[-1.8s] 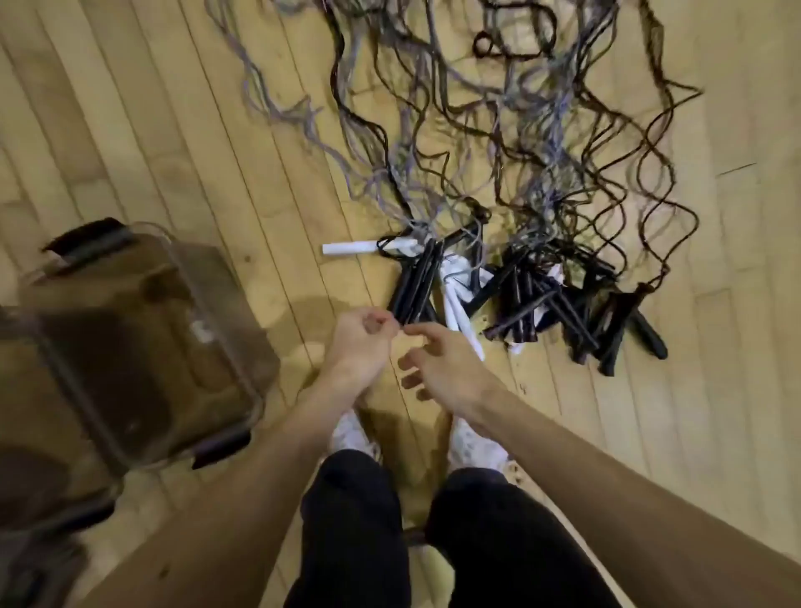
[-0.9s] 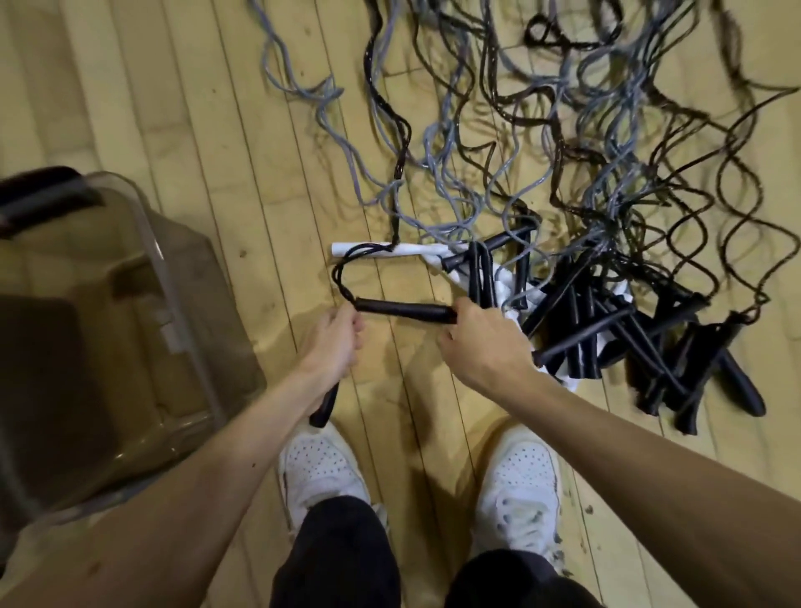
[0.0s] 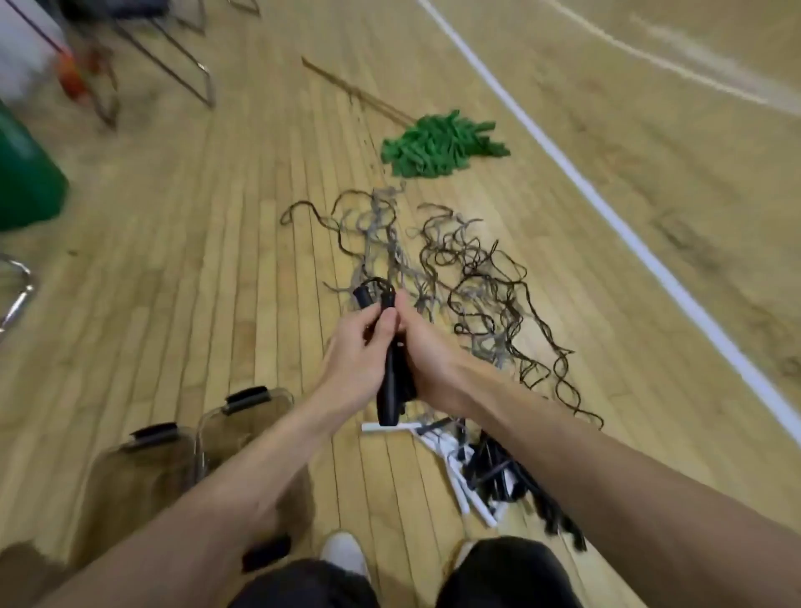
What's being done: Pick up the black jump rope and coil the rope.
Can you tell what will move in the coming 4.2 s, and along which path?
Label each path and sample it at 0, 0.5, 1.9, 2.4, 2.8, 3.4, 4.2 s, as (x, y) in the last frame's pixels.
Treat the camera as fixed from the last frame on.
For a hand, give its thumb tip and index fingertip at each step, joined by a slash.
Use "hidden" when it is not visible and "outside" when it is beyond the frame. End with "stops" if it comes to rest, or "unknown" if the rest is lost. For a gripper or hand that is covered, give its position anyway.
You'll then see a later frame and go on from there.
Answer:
black jump rope: (390, 357) hidden hidden hidden hidden outside hidden

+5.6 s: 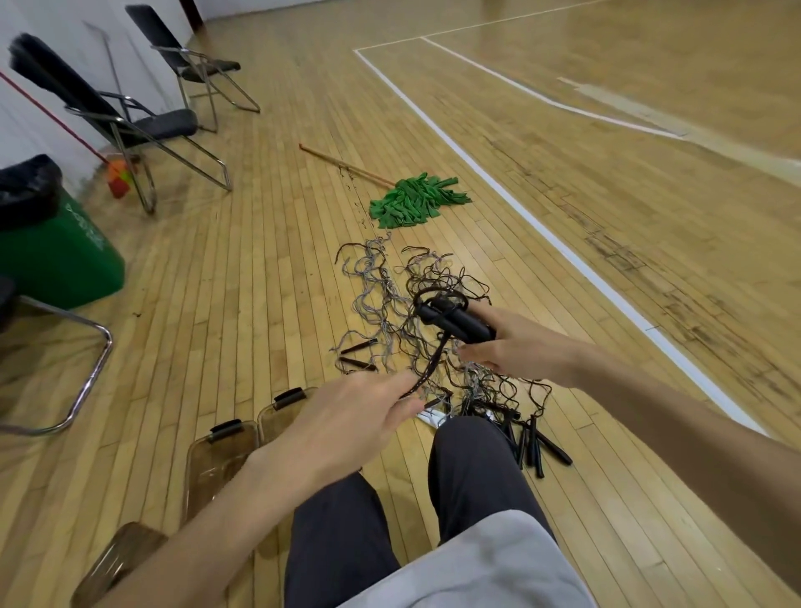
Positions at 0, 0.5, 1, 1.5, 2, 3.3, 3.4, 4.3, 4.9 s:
black jump rope: (457, 323) (430, 375) (408, 389) (416, 357) (441, 348) (403, 456) (401, 463) (384, 441) (421, 386)
left hand: (425, 393)/(419, 385) (427, 353)/(421, 347) (430, 327)/(426, 336) (395, 341)/(400, 345) (408, 352)/(402, 388) (435, 399)/(426, 413) (428, 406)/(408, 428) (391, 391)/(385, 408) (395, 385)/(411, 414)
right hand: (450, 352)/(445, 329) (437, 399)/(421, 370) (419, 418)/(392, 385) (412, 397)/(404, 381) (415, 374)/(425, 379) (400, 505)/(429, 504) (408, 532)/(432, 520) (375, 489)/(391, 494) (400, 419)/(400, 418)

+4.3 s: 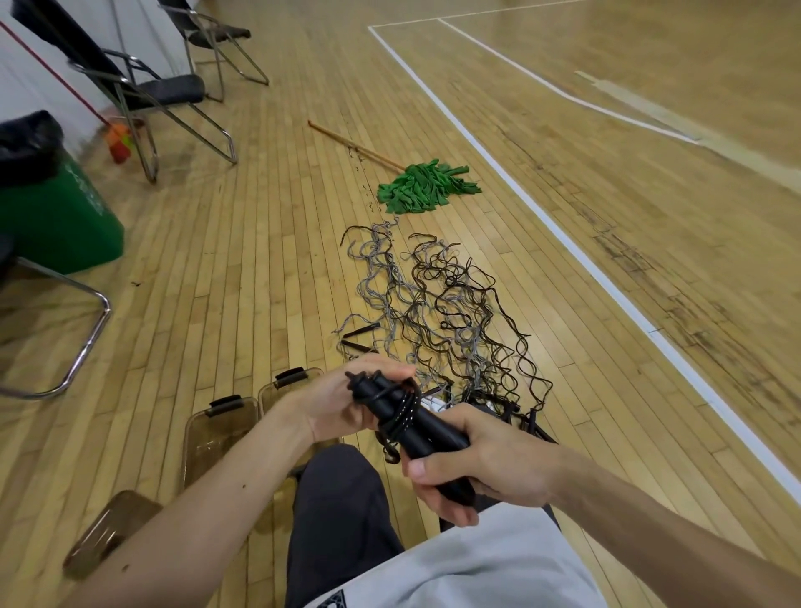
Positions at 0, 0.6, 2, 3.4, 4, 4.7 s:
black jump rope: (413, 424) (446, 370) (429, 451) (459, 351) (459, 367) (448, 432)
left hand: (422, 374)/(411, 391) (418, 368)/(434, 399) (454, 437)/(447, 428) (420, 384)/(425, 412) (428, 411)/(408, 432) (449, 408)/(441, 410)
right hand: (404, 470)/(421, 477) (425, 402)/(423, 402) (442, 483)/(465, 481) (438, 386)/(436, 388) (444, 399)/(449, 398) (439, 464)/(446, 456)

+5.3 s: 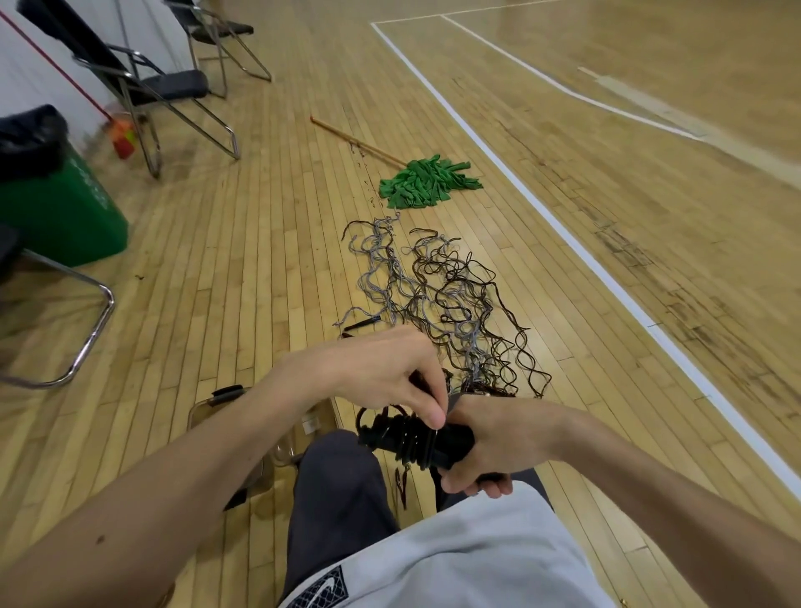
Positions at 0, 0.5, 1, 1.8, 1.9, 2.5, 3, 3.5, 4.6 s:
black jump rope: (419, 441) (405, 441) (404, 408) (460, 343) (463, 347) (453, 414) (415, 443) (419, 467) (453, 354)
left hand: (449, 420)/(447, 419) (440, 397)/(442, 402) (408, 389)/(417, 388) (416, 391)/(403, 437) (418, 398)/(400, 435) (444, 428)/(421, 422) (452, 431)/(446, 423) (453, 445)/(423, 437) (432, 379)/(415, 430)
right hand: (447, 482)/(455, 470) (425, 496)/(430, 487) (410, 469)/(407, 453) (448, 377)/(450, 385) (450, 378)/(452, 388) (429, 443)/(435, 445) (441, 488)/(455, 483) (443, 514)/(460, 506) (441, 391)/(447, 398)

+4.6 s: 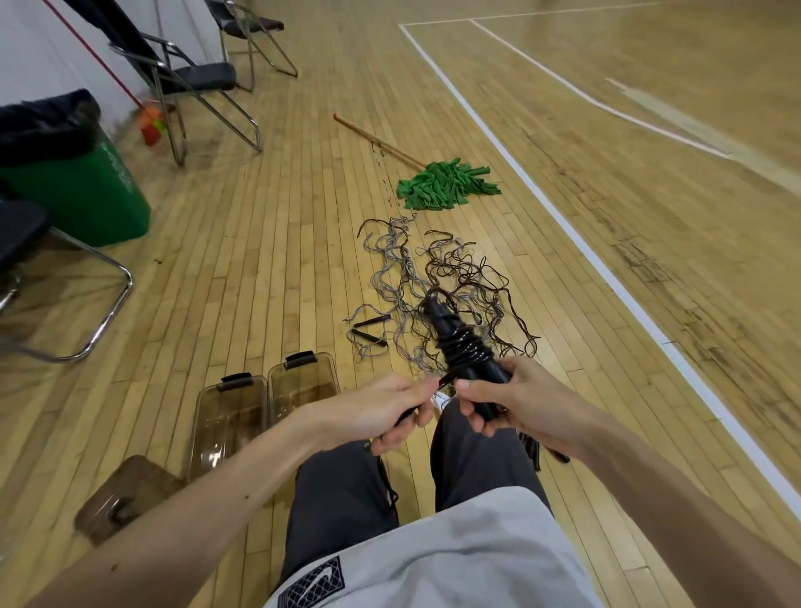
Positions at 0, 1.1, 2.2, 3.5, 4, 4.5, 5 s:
black jump rope: (466, 353) (437, 421) (459, 380) (465, 425) (441, 447) (438, 441) (471, 380)
left hand: (443, 377)/(423, 425) (488, 425)/(471, 391) (446, 382)/(425, 413) (471, 394)/(464, 389) (480, 422)/(469, 406) (482, 402)/(476, 409) (448, 400)/(446, 434)
right hand: (451, 390)/(456, 397) (453, 464)/(474, 465) (453, 431)/(459, 427) (454, 459)/(463, 452) (462, 485)/(479, 485) (453, 477)/(467, 468) (469, 420)/(476, 418)

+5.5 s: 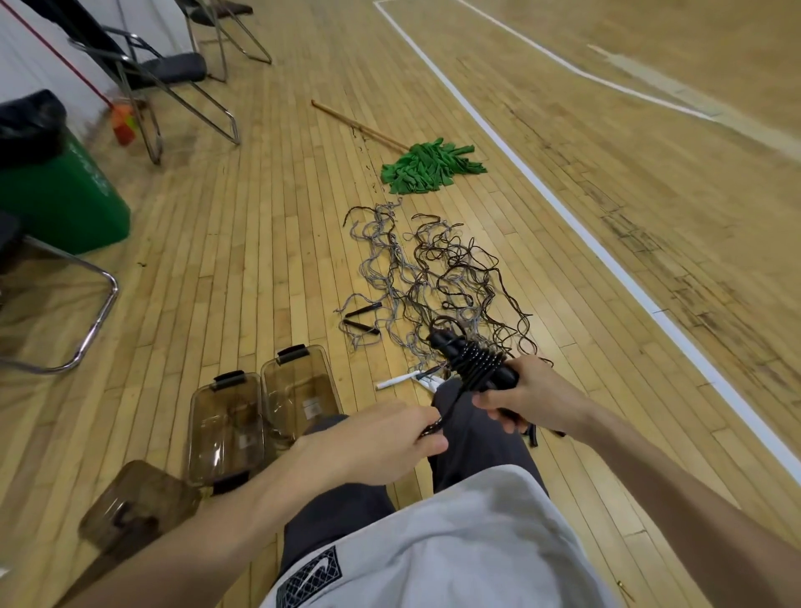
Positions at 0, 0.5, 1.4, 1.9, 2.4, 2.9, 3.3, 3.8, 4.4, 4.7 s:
black jump rope: (476, 365) (470, 420) (428, 471) (428, 440) (458, 368) (456, 383) (449, 434) (421, 458) (366, 388) (306, 372)
left hand: (447, 435)/(423, 445) (456, 434)/(441, 428) (443, 447)/(425, 424) (452, 427)/(423, 423) (425, 393)/(429, 431) (436, 419)/(419, 425) (442, 433)/(429, 402) (452, 457)/(437, 412) (344, 359)/(379, 361) (267, 349)/(321, 361)
right hand: (475, 402)/(489, 405) (468, 452)/(472, 448) (458, 504)/(468, 488) (441, 480)/(444, 473) (452, 411)/(461, 408) (455, 420)/(465, 419) (449, 467)/(461, 469) (444, 506)/(461, 501) (368, 437)/(375, 436) (296, 409)/(304, 408)

